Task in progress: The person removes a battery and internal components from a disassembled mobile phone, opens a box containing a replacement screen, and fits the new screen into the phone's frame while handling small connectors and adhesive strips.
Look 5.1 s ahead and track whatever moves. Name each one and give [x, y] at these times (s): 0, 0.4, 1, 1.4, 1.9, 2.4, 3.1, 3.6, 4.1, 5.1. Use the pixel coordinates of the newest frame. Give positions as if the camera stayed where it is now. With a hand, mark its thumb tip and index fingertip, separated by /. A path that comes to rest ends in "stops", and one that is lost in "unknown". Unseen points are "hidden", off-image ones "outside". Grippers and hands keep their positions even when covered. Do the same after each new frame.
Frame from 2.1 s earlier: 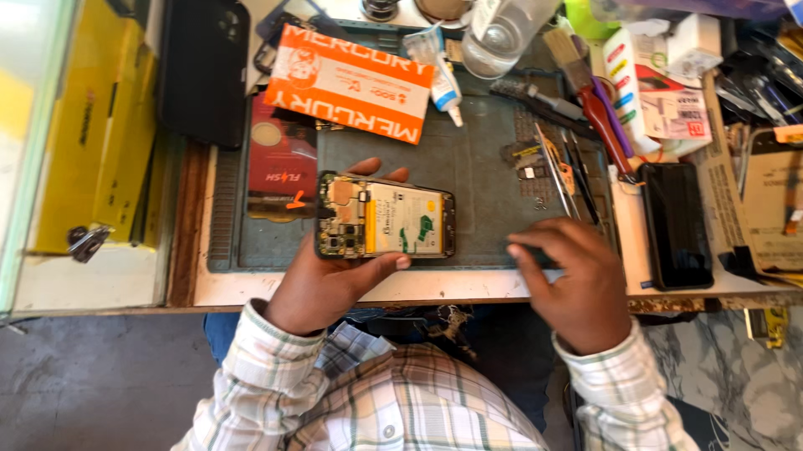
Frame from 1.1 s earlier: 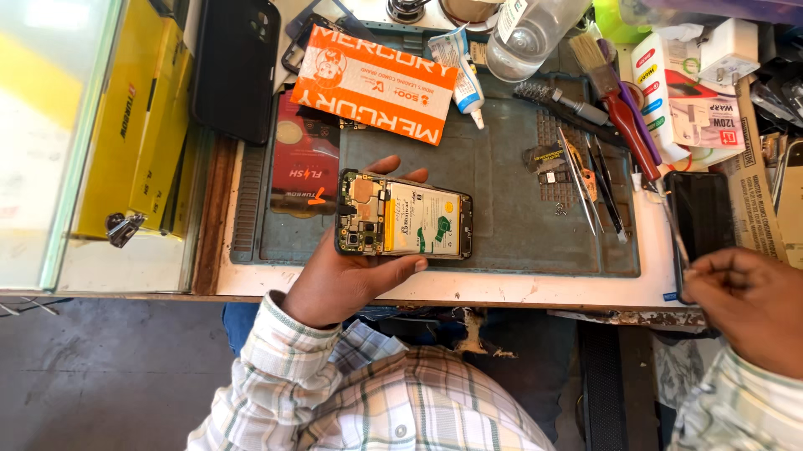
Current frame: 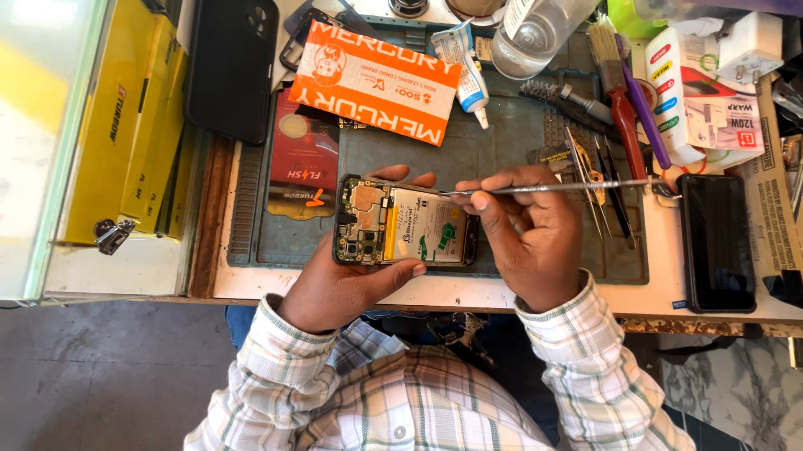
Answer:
white and yellow phone battery: [427, 227] [431, 229] [438, 238] [581, 153] [685, 208] [546, 152] [535, 141] [536, 141] [523, 142] [524, 150]
thin metal pry tool: [552, 188] [527, 124] [518, 148] [731, 133] [794, 247] [613, 136] [605, 75] [634, 78] [610, 69] [688, 192]
right hand: [479, 199]/[489, 183] [480, 165]/[484, 156] [451, 230]/[467, 205] [616, 154]/[633, 153] [731, 206]/[730, 194] [568, 148]/[567, 135] [550, 123]/[552, 112] [557, 122]/[554, 116] [552, 125]/[548, 116] [671, 238]/[681, 231]

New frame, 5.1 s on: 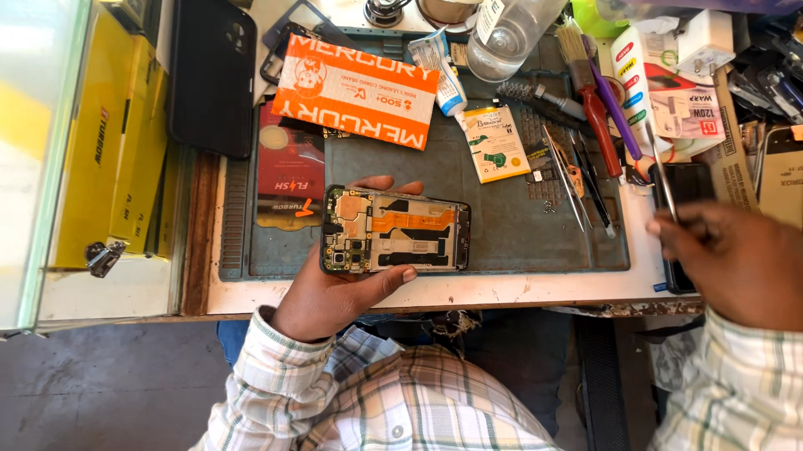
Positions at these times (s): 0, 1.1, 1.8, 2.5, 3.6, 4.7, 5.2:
opened mobile phone frame: [395, 231] [393, 240] [415, 246] [399, 249] [400, 259] stops
thin metal pry tool: [662, 179] [648, 239] stops
orange Mercury screen box: [355, 93] [355, 93] [355, 93] [355, 93] [353, 84] [382, 139] [330, 113]
replacement screen with green film: hidden hidden hidden hidden hidden [523, 159] [585, 151]
left hand: [411, 275]/[391, 182] [408, 277]/[373, 165] [328, 257]/[344, 201] [343, 251]/[332, 199] [351, 137]/[353, 31] [358, 196]/[384, 71] [361, 158]/[345, 26]
right hand: [651, 224]/[662, 218] [434, 281]/[433, 182] [453, 287]/[456, 195] [438, 274]/[440, 196] [456, 249]/[465, 207] [571, 168]/[560, 158] [650, 192]/[661, 181]

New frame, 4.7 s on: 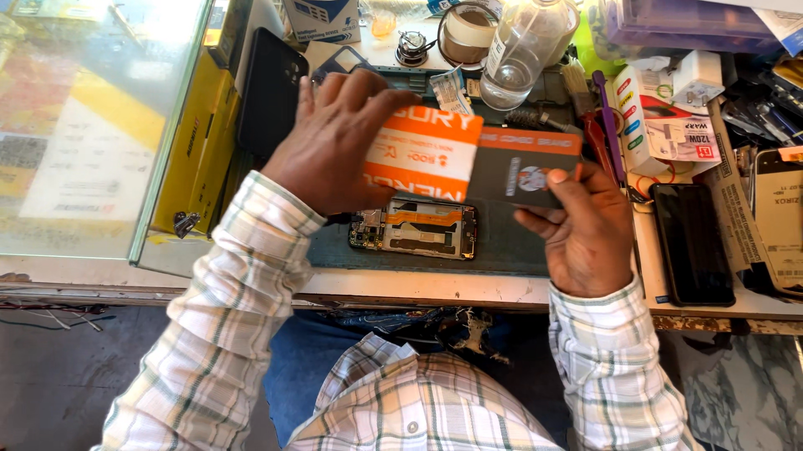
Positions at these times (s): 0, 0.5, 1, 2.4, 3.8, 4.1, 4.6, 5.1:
opened mobile phone frame: [413, 229] [413, 229] [413, 229] [403, 226] [407, 215] [397, 210] [396, 206] [407, 199]
orange Mercury screen box: [404, 148] [364, 129] [355, 124] stops
replacement screen with green film: [521, 168] [568, 157] [496, 240] [599, 219] [617, 231] [628, 235] [636, 238] [572, 228]
left hand: [382, 196]/[408, 94] [386, 167]/[380, 62] [411, 151]/[436, 175] [375, 249]/[349, 188] [369, 212]/[366, 193] [340, 201]/[356, 183] [337, 201]/[359, 183] [373, 211]/[393, 157]
right hand: [561, 175]/[552, 168] [621, 188]/[633, 181] [536, 291]/[544, 284] [581, 246]/[633, 170] [610, 252]/[646, 196] [606, 261]/[659, 189] [601, 271]/[652, 188] [549, 270]/[592, 177]

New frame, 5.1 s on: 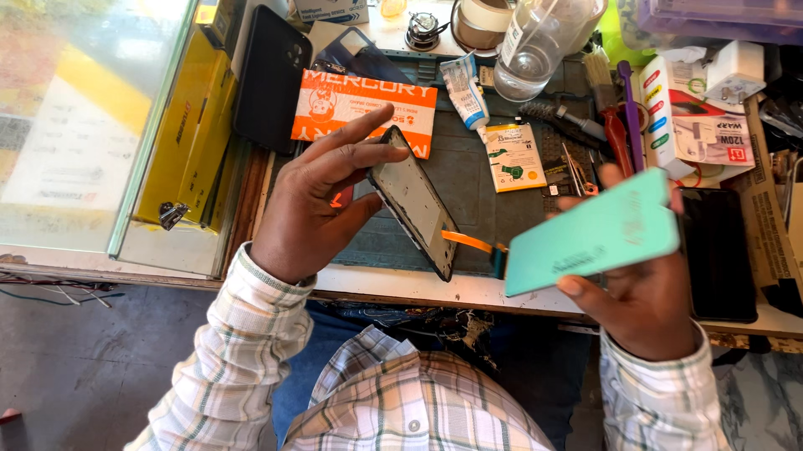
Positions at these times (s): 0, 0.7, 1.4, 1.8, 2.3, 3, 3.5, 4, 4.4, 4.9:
opened mobile phone frame: [413, 204] [427, 197] [428, 201] [428, 201] [429, 204] [424, 206] [412, 196] [410, 197] [451, 189] [436, 213]
replacement screen with green film: [593, 234] [473, 201] [440, 201] [440, 201] [438, 204] [427, 204] [415, 192] [412, 194] hidden hidden
left hand: [378, 209]/[400, 153] [420, 217]/[428, 121] [427, 227]/[416, 112] [428, 227]/[407, 100] [425, 224]/[408, 103] [390, 182]/[373, 134] [363, 169]/[370, 152] [351, 168]/[372, 161] [370, 193]/[385, 184] [367, 199]/[383, 201]
right hand: [566, 279]/[620, 179] [464, 239]/[478, 147] [435, 250]/[437, 157] [433, 247]/[435, 154] [435, 245]/[430, 160] [461, 252]/[455, 212] [466, 239]/[475, 209] [464, 237]/[475, 209] [533, 201]/[525, 182] [504, 228]/[506, 191]

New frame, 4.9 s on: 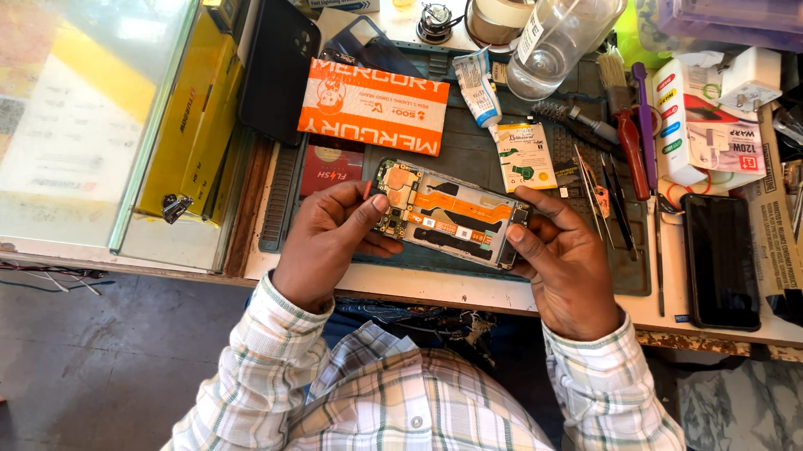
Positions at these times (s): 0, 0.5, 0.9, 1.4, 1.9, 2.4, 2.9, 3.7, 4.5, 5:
opened mobile phone frame: [449, 214] [416, 214] [413, 214] [409, 200] [408, 202] [409, 202] [410, 200] [412, 201] [418, 219] [418, 216]
left hand: [380, 198]/[395, 200] [338, 195]/[402, 142] [313, 198]/[408, 154] [333, 207]/[424, 163] [336, 207]/[429, 164] [342, 205]/[435, 164] [341, 199]/[432, 165] [340, 197]/[433, 164] [319, 187]/[423, 158] [327, 188]/[423, 163]
right hand: [518, 232]/[520, 194] [488, 248]/[489, 212] [458, 242]/[473, 207] [411, 232]/[408, 200] [413, 233]/[405, 206] [414, 233]/[404, 206] [413, 230]/[403, 203] [414, 229]/[404, 202] [442, 316]/[440, 261] [417, 296]/[400, 216]

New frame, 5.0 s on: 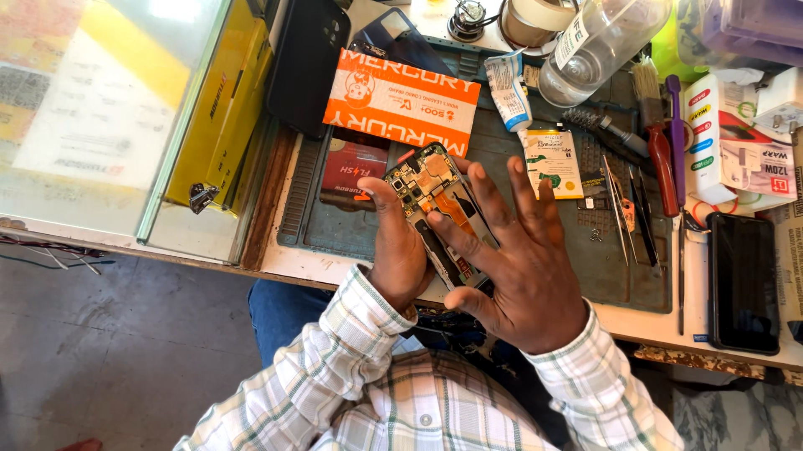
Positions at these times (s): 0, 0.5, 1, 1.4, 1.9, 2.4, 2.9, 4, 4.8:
opened mobile phone frame: [447, 218] [448, 223] [447, 233] [449, 230] [444, 217] [444, 218] [441, 214] [446, 223] [458, 243]
white and yellow phone battery: [552, 163] [552, 163] [552, 163] [552, 163] [546, 162] [582, 176] [463, 240] [458, 242] [467, 262]
left hand: [358, 184]/[454, 164] [365, 185]/[454, 172] [434, 207]/[466, 171] [446, 220]/[463, 171] [433, 214]/[453, 151] [433, 218]/[452, 150] [349, 180]/[445, 145] [447, 217]/[456, 152] [461, 246]/[475, 150]
right hand: [447, 300]/[432, 218] [452, 242]/[434, 211] [455, 234]/[441, 208] [474, 229]/[443, 205] [524, 187]/[566, 172] [566, 202]/[607, 169] [459, 280]/[475, 224] [482, 222]/[505, 190] [475, 207]/[473, 197]

